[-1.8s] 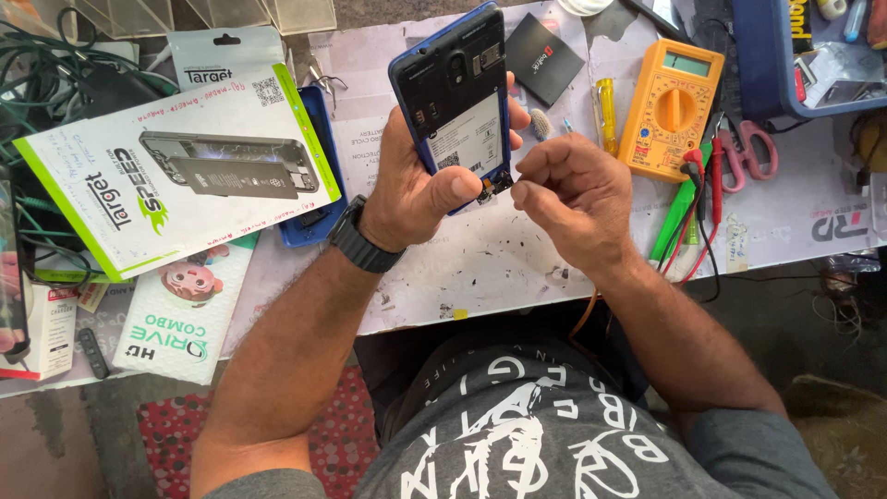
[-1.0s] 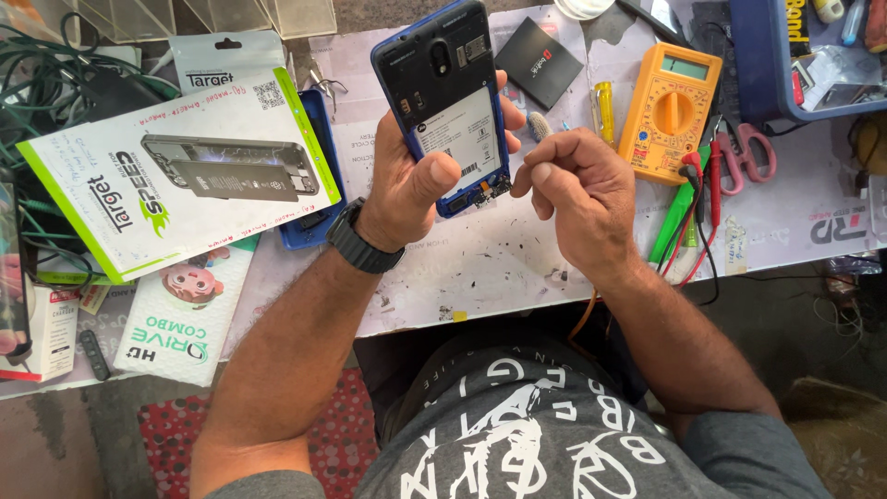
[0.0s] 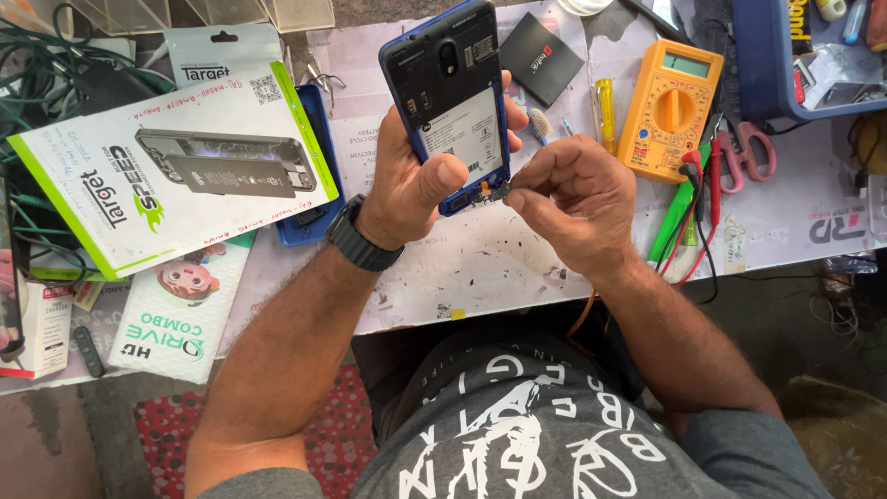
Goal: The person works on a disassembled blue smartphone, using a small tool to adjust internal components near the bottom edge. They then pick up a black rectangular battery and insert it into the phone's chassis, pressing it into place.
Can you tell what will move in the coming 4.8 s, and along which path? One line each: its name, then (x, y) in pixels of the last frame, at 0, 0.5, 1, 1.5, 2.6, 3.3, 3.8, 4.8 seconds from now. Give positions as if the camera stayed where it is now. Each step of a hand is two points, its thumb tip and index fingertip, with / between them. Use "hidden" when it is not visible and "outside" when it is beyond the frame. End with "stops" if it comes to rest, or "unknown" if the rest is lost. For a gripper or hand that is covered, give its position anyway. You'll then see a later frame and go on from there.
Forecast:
left hand: (449, 180)/(495, 84) (449, 192)/(487, 78) (455, 203)/(488, 88) (454, 211)/(490, 87) (458, 202)/(489, 89) (404, 82)/(489, 89) (439, 129)/(495, 81) (464, 188)/(500, 90)
right hand: (516, 196)/(534, 174) (521, 196)/(534, 177) (516, 187)/(514, 190) (516, 190)/(516, 194) (519, 186)/(512, 198) (518, 198)/(505, 174) (520, 185)/(509, 186) (519, 186)/(518, 186)

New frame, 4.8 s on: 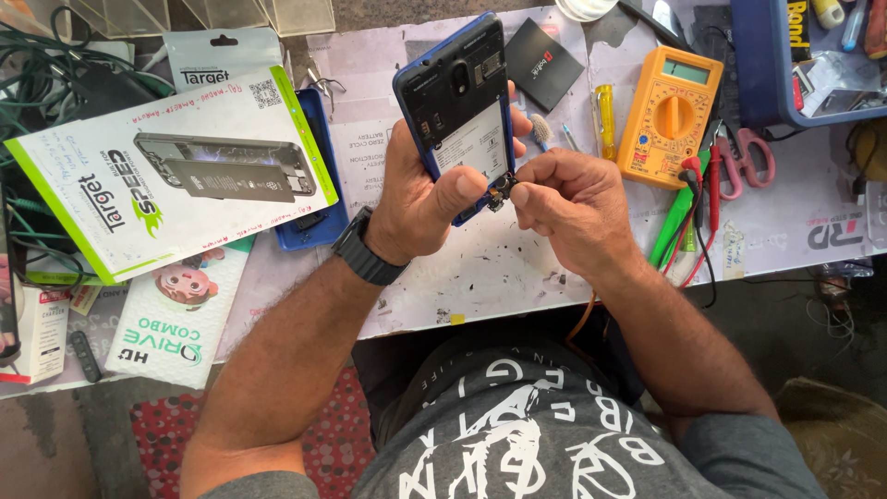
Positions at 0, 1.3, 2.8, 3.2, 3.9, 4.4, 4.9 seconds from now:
opened blue smartphone: (460, 119) (473, 117) (445, 114) (454, 118) (481, 135) (478, 129) (474, 122)
small metal tool: hidden hidden (521, 186) (504, 195) (518, 186) (528, 181) (524, 181)
left hand: (469, 193)/(504, 94) (490, 181)/(514, 127) (433, 119)/(493, 84) (445, 112)/(494, 95) (508, 191)/(526, 138) (492, 182)/(517, 123) (499, 184)/(522, 122)
right hand: (521, 190)/(520, 190) (524, 179)/(528, 170) (519, 200)/(519, 176) (510, 199)/(515, 183) (515, 188)/(521, 176) (530, 191)/(528, 175) (527, 190)/(534, 173)

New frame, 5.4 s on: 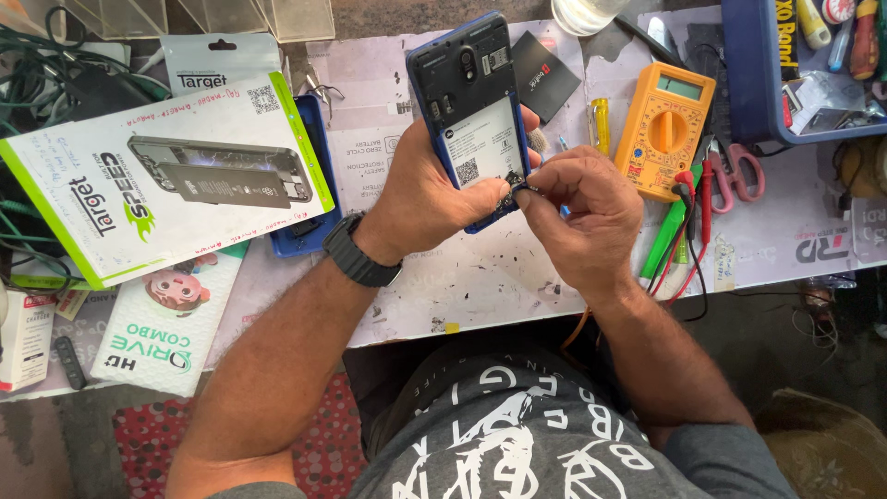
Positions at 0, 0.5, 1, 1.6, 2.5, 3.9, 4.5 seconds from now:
left hand: (498, 185)/(522, 117) (501, 182)/(528, 124) (524, 192)/(527, 123) (511, 184)/(522, 123) (504, 170)/(513, 108) stops

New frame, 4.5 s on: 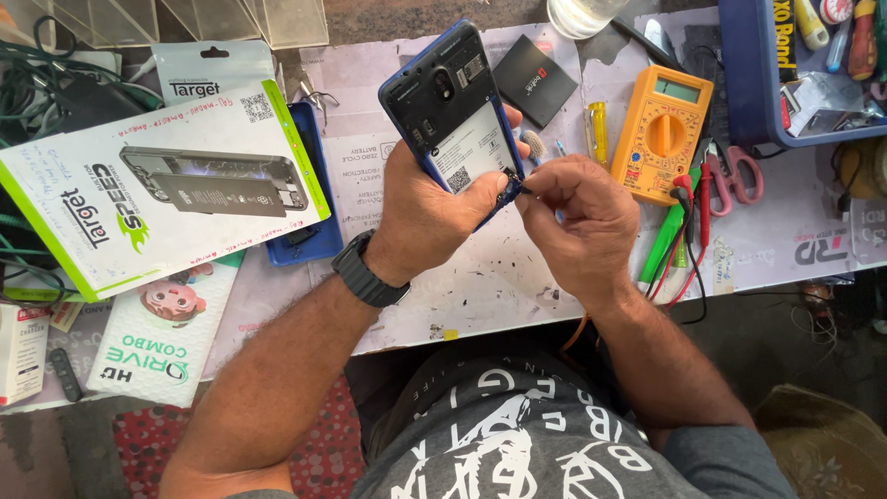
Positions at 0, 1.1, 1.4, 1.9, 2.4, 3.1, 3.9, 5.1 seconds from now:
right hand: (523, 200)/(534, 185) (534, 191)/(535, 187) (536, 190)/(539, 189) (539, 191)/(543, 189) (538, 189)/(542, 187) (534, 190)/(538, 186) stops

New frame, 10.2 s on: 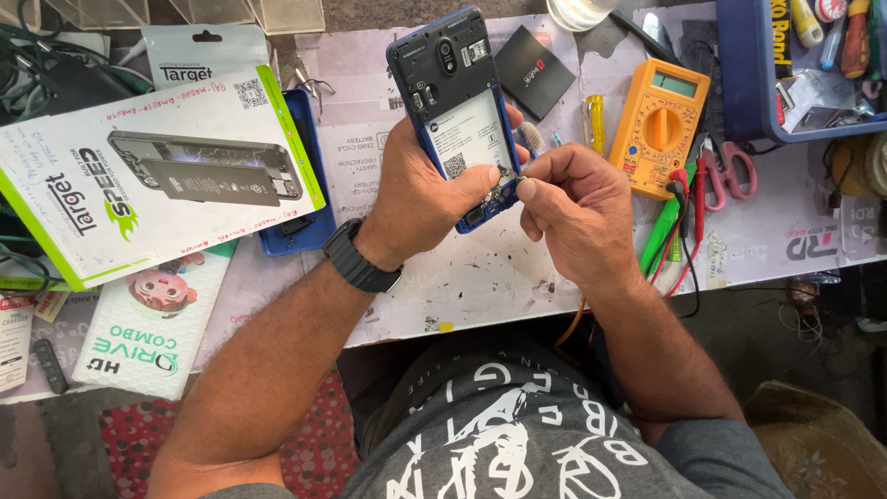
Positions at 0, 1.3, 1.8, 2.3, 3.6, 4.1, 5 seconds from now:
left hand: (486, 172)/(506, 121) (490, 175)/(505, 119) (492, 171)/(503, 118) (489, 171)/(503, 119) (492, 150)/(507, 107) (487, 144)/(508, 110) (484, 147)/(504, 102)
right hand: (528, 184)/(532, 182) (529, 184)/(532, 183) (527, 184)/(531, 182) (526, 185)/(528, 183) (546, 174)/(539, 164) (527, 186)/(539, 165) (517, 193)/(527, 183)

